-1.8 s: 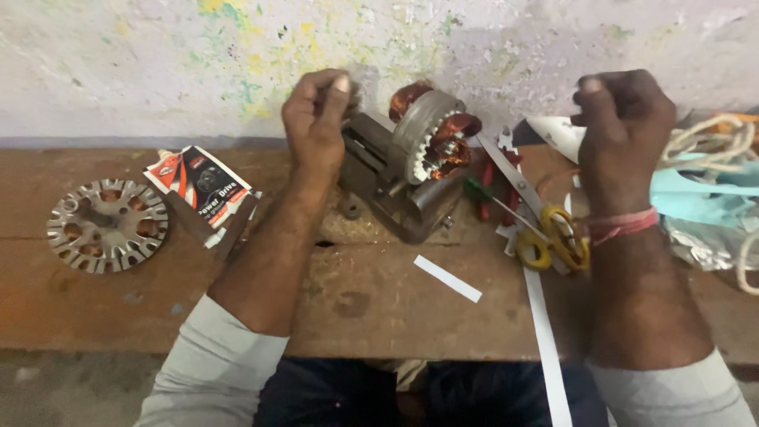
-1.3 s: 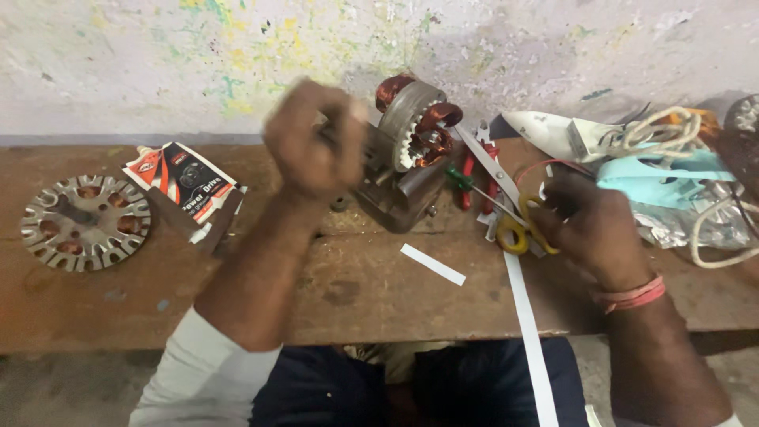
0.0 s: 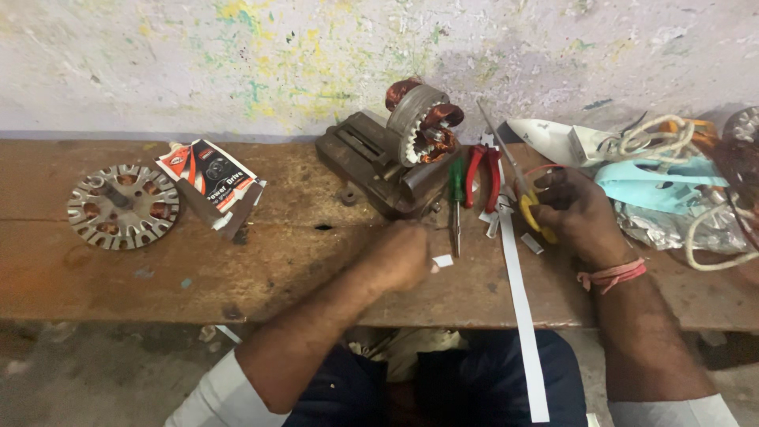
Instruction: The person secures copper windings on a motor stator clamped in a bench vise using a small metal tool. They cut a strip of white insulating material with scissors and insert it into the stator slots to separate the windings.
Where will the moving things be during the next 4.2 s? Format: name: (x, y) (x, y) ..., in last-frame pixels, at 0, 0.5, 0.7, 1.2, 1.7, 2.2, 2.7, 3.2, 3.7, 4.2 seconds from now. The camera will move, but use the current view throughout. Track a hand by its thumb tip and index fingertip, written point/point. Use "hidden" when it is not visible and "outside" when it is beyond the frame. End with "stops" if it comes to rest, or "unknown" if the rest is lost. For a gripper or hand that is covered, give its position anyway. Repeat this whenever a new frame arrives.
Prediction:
yellow-handled scissors: (519, 187) (517, 190) (517, 189) (512, 190) (510, 190) (511, 191) (529, 172) (360, 234) (323, 186) (319, 176)
short white insulating strip: (440, 261) (437, 263) (437, 264) (420, 270) (418, 269) (407, 273) (385, 232) (290, 117) (296, 110) (305, 110)
left hand: (426, 264)/(417, 268) (417, 264)/(412, 260) (421, 257)/(418, 258) (411, 277)/(458, 263) (413, 277)/(451, 258) (419, 273)/(451, 260) (399, 225)/(405, 214) (276, 113)/(270, 106) (282, 108)/(271, 105) (292, 112)/(283, 109)
right hand: (536, 212)/(540, 185) (534, 213)/(539, 186) (535, 213)/(539, 186) (532, 214)/(537, 188) (531, 213)/(533, 190) (530, 215)/(534, 191) (540, 198)/(547, 161) (431, 294)/(386, 228) (347, 236)/(333, 183) (351, 240)/(337, 187)

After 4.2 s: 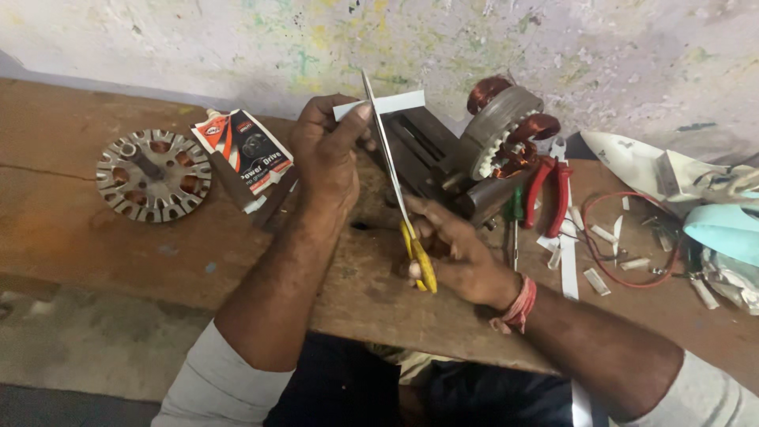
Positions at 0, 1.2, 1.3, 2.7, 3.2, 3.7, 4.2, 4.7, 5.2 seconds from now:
yellow-handled scissors: (403, 213) (408, 214) (408, 215) (652, 162) (590, 215) (581, 221) (600, 231) stops
short white insulating strip: (377, 106) (382, 107) (382, 107) (412, 220) (420, 196) (477, 254) (490, 256) (482, 250) (478, 246)
left hand: (364, 109)/(352, 102) (368, 111)/(358, 108) (368, 113)/(361, 109) (404, 240)/(412, 218) (421, 214)/(426, 207) (474, 273)/(472, 271) (482, 266)/(469, 268) (472, 251)/(465, 260) (475, 268)/(473, 246)
right hand: (408, 270)/(399, 203) (411, 272)/(405, 199) (412, 271)/(407, 199) (644, 214)/(629, 177) (599, 226)/(595, 211) (565, 275)/(562, 259) (500, 272)/(484, 250) (489, 264)/(487, 246) (495, 258)/(495, 246)

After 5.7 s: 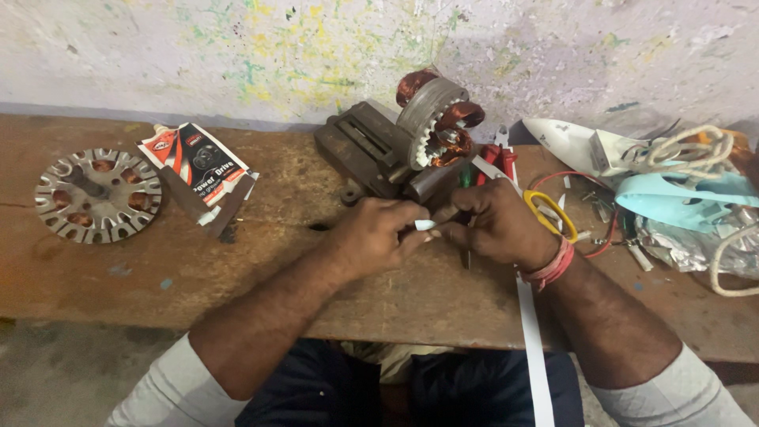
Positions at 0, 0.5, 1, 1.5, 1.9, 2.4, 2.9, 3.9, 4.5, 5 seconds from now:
short white insulating strip: (425, 224) (428, 224) (431, 223) (471, 189) (478, 162) (452, 179) (472, 176) hidden (459, 158) (459, 157)
left hand: (429, 238)/(426, 217) (418, 228)/(421, 219) (415, 230)/(422, 220) (377, 171)/(374, 157) (414, 88)/(429, 79) (438, 94)/(457, 102) (431, 112)/(449, 101) (428, 114)/(439, 94) stops
right hand: (441, 232)/(441, 225) (446, 225)/(441, 222) (441, 221)/(442, 228) (486, 190)/(486, 197) (487, 169)/(483, 154) (460, 187)/(466, 173) (479, 184)/(469, 163) (495, 132)/(498, 134) (468, 144)/(477, 142) (470, 145)/(479, 145)

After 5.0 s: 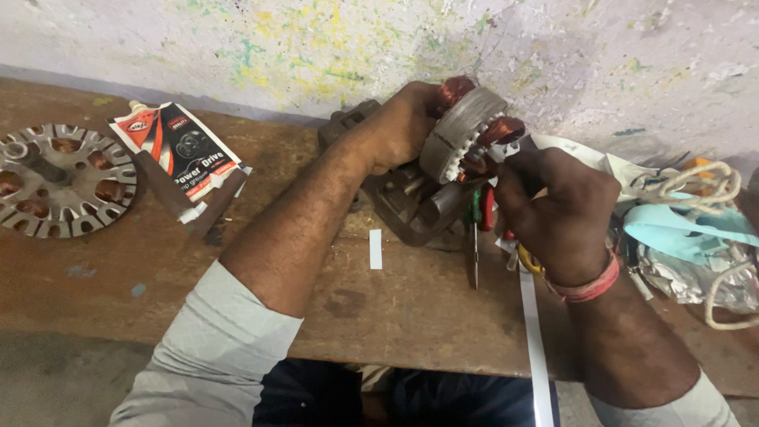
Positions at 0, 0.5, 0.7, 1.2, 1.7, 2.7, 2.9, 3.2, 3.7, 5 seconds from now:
short white insulating strip: (492, 181) (490, 168) (489, 163) (486, 149) (491, 152) (479, 153) (487, 154) hidden hidden hidden
left hand: (454, 130)/(469, 111) (452, 133)/(464, 109) (456, 128)/(469, 107) (452, 130)/(462, 111) (460, 131)/(466, 119) (462, 132)/(469, 120) (452, 131)/(463, 122) (451, 127)/(461, 118) (446, 125)/(456, 117) (448, 116)/(451, 99)
right hand: (505, 169)/(516, 171) (497, 168)/(506, 168) (499, 158)/(506, 161) (512, 162)/(509, 158) (502, 161)/(505, 156) (491, 152)/(510, 155) (499, 159)/(517, 131) (501, 162)/(499, 129) (498, 153)/(496, 142) (517, 156)/(518, 129)

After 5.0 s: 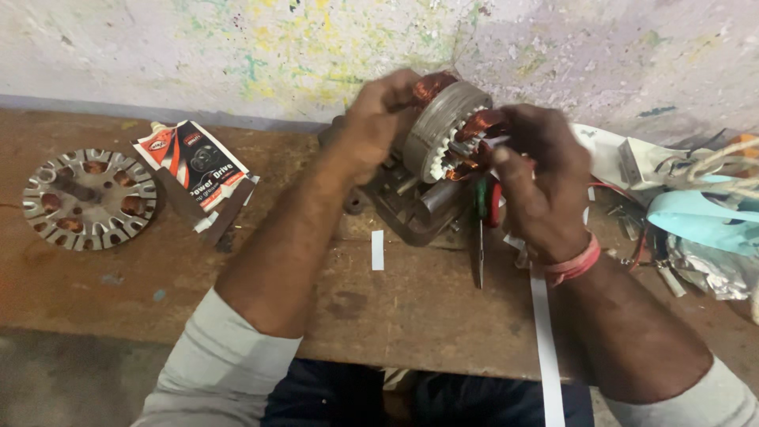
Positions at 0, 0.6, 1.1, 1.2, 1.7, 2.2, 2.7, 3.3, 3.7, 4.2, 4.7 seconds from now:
left hand: (435, 109)/(439, 91) (399, 156)/(434, 135) (430, 140)/(448, 115) (439, 131)/(454, 118) (438, 148)/(450, 129) (440, 133)/(455, 123) (442, 145)/(456, 131) (438, 135)/(453, 125) (420, 149)/(442, 135) (427, 148)/(447, 137) (439, 144)/(450, 134)
right hand: (501, 149)/(502, 119) (476, 184)/(479, 162) (486, 154)/(490, 140) (479, 162)/(487, 146) (472, 155)/(475, 152) (463, 165)/(479, 143) (466, 162)/(475, 148) (472, 171)/(470, 138) (472, 166)/(478, 154) (464, 168)/(476, 158) (465, 153)/(476, 155)

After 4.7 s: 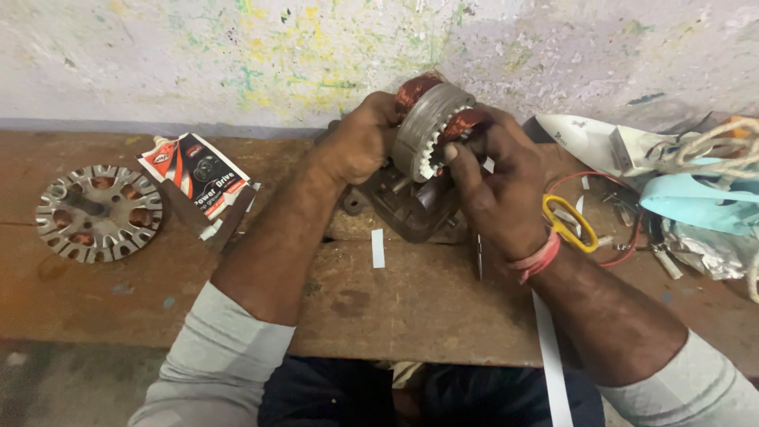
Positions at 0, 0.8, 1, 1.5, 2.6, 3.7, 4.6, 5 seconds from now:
left hand: (429, 142)/(439, 131) (416, 141)/(432, 131) (414, 143)/(429, 132) (415, 148)/(429, 132) (427, 109)/(447, 105) (433, 129)/(445, 112) (428, 126)/(439, 112) (433, 124)/(450, 107)
right hand: (451, 148)/(462, 149) (456, 128)/(481, 62) (466, 126)/(479, 92) (482, 108)/(487, 123) (458, 166)/(469, 148) (471, 197)/(460, 176) (450, 206)/(447, 151) (444, 216)/(448, 150)

